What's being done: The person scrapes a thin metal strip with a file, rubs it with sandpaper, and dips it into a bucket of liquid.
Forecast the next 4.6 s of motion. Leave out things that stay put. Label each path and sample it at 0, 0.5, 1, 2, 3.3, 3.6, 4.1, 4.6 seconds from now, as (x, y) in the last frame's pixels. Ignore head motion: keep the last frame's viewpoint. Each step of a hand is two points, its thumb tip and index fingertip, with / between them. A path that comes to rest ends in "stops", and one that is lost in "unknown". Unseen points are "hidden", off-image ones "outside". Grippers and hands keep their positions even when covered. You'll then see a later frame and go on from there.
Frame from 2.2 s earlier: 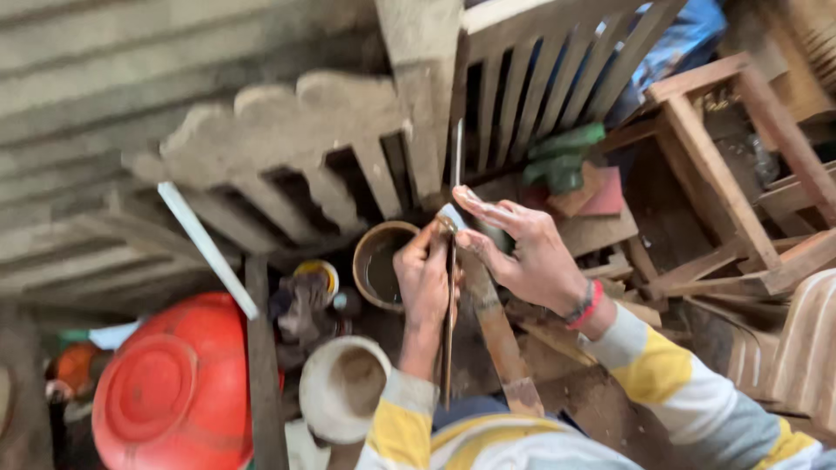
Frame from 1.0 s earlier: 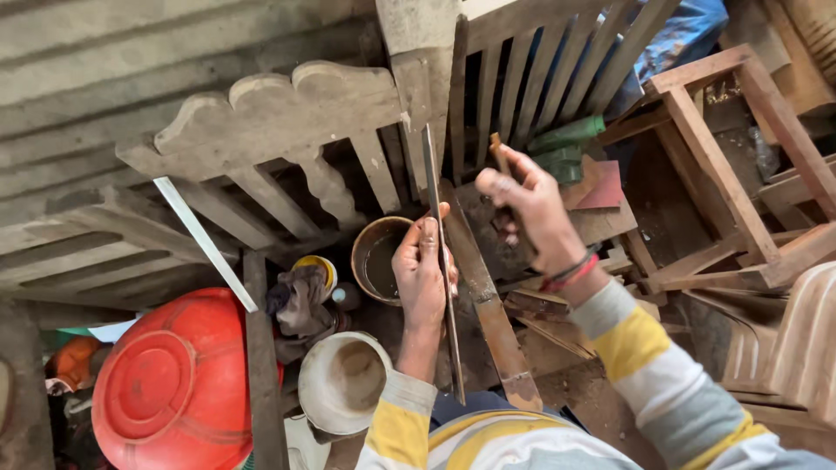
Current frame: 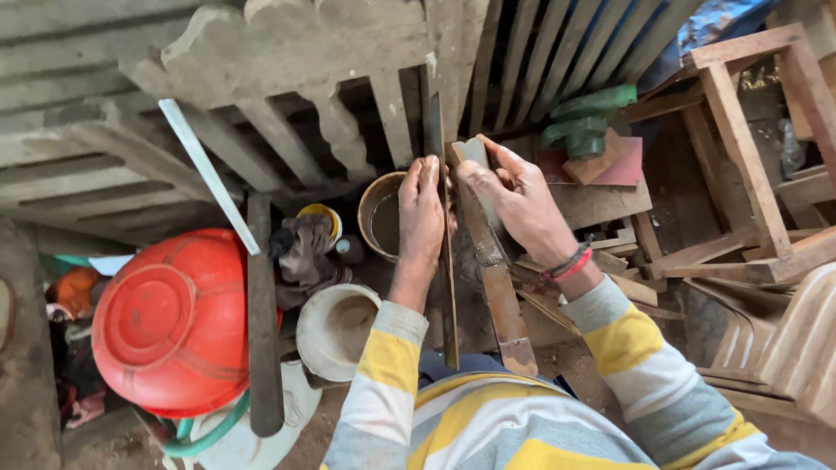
long thin metal blade: (445, 235) (405, 234) (377, 246) (385, 249) (451, 230) (467, 235) (487, 236) (496, 246)
flat grey and brown sharpening stone: (487, 193) (433, 209) (392, 218) (400, 221) (493, 214) (519, 134) (546, 185) (574, 164)
left hand: (430, 159)/(447, 174) (369, 163)/(393, 173) (325, 180)/(357, 181) (335, 182)/(365, 187) (434, 148)/(451, 165) (462, 152)/(477, 174) (497, 145)/(511, 169) (515, 154)/(522, 180)
right hand: (467, 172)/(472, 137) (405, 200)/(403, 151) (358, 215)/(352, 165) (368, 222)/(365, 171) (465, 215)/(470, 167) (496, 125)/(501, 84) (529, 171)/(537, 127) (553, 159)/(567, 117)

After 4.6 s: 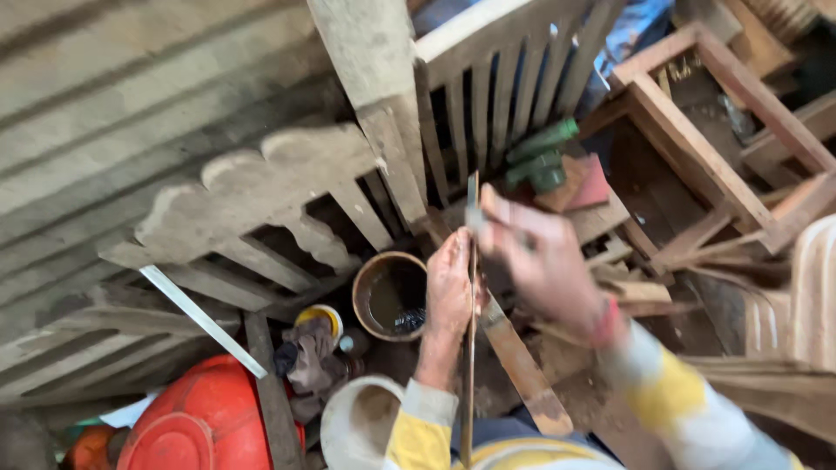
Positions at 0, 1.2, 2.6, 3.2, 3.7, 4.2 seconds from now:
long thin metal blade: (472, 320) (467, 311) (495, 318) (489, 316) (507, 319) (504, 316)
flat grey and brown sharpening stone: (507, 235) (548, 258) (557, 219) (549, 267) (554, 246) (552, 254)
left hand: (459, 231)/(474, 251) (455, 229)/(471, 249) (492, 237)/(507, 258) (495, 230)/(510, 240) (505, 231)/(523, 243) (503, 230)/(522, 239)
right hand: (486, 237)/(485, 196) (551, 220)/(527, 223) (532, 194)/(533, 205) (521, 243)/(522, 246) (535, 206)/(535, 211) (528, 214)/(529, 225)

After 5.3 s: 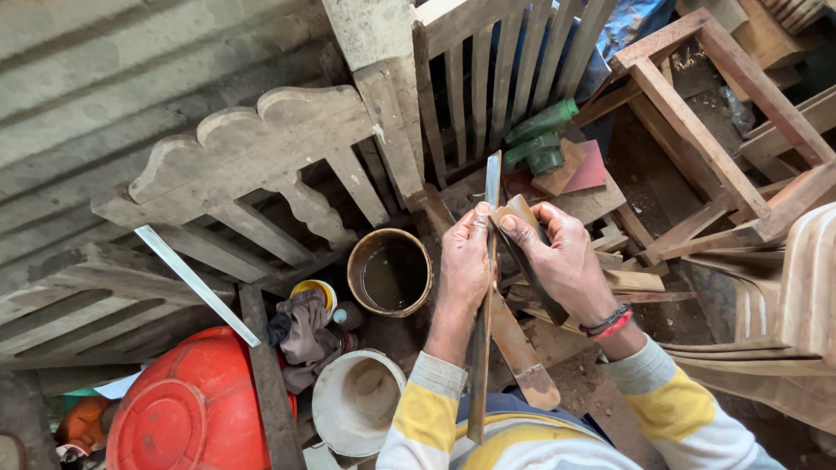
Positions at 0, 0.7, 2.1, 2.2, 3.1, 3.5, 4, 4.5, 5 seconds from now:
flat grey and brown sharpening stone: (532, 258) (545, 206) (550, 199) (543, 243) (554, 251) (548, 255) (560, 214) (561, 246) (565, 186)
left hand: (482, 208)/(504, 215) (487, 209)/(501, 230) (490, 207)/(506, 226) (490, 201)/(508, 217) (485, 193)/(495, 225) (489, 192)/(510, 210) (491, 202)/(507, 224) (498, 203)/(516, 222) (500, 213)/(518, 227)
right hand: (507, 221)/(511, 223) (520, 182)/(528, 204) (532, 171)/(537, 181) (522, 222)/(527, 223) (523, 240)/(537, 240) (514, 247)/(533, 241) (526, 193)/(547, 204) (529, 227)/(534, 228) (535, 158)/(550, 174)

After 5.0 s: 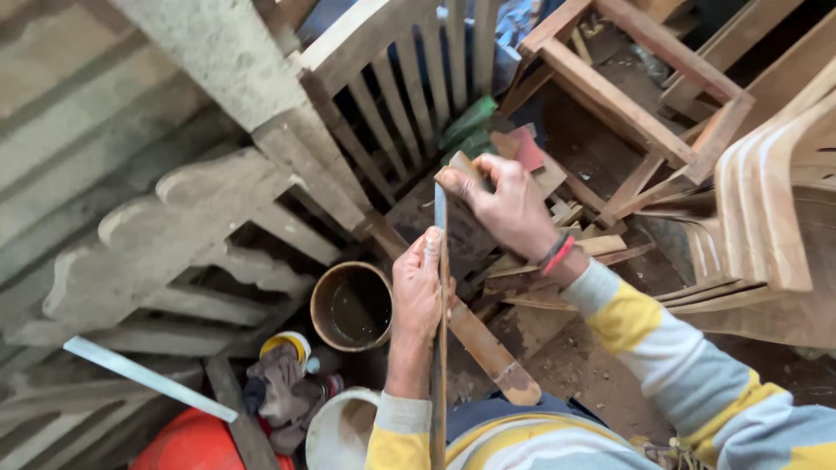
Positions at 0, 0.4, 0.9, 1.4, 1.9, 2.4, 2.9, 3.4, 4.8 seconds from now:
long thin metal blade: (441, 326) (445, 322) (446, 321) (442, 315) (450, 331) (447, 324) (445, 320) (453, 314) (460, 303)
flat grey and brown sharpening stone: (486, 193) (487, 221) (491, 193) (481, 232) (490, 195) (489, 212) (482, 222) (494, 189) (503, 203)
left hand: (433, 233)/(455, 242) (435, 231)/(459, 238) (441, 237)/(460, 250) (436, 228)/(458, 234) (444, 238)/(462, 255) (440, 231)/(462, 242) (436, 227)/(461, 234) (447, 221)/(465, 237) (460, 208)/(484, 214)
right hand: (450, 174)/(471, 184) (458, 200)/(456, 215) (456, 176)/(467, 189) (447, 222)/(465, 219) (459, 173)/(474, 185) (454, 196)/(466, 205) (450, 203)/(451, 204) (461, 165)/(475, 178) (470, 198)/(487, 205)

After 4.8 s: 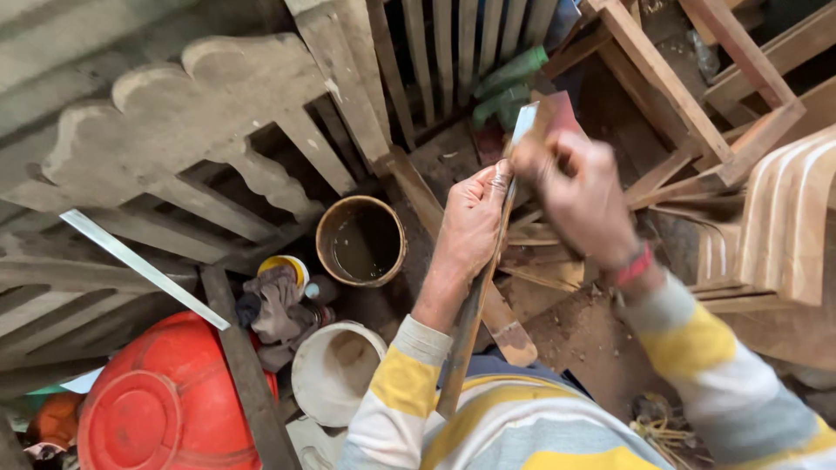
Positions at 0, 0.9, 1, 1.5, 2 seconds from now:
long thin metal blade: (489, 261) (488, 270) (489, 275) (487, 261) (495, 238)
flat grey and brown sharpening stone: (559, 163) (550, 209) (570, 157) (548, 217) (564, 183)
left hand: (510, 162)/(531, 174) (510, 174)/(531, 178) (509, 180)/(530, 184) (500, 157)/(520, 177) (505, 151)/(525, 164)
right hand: (525, 152)/(539, 164) (523, 185)/(529, 183) (549, 126)/(558, 150) (529, 187)/(534, 193) (539, 153)/(550, 168)

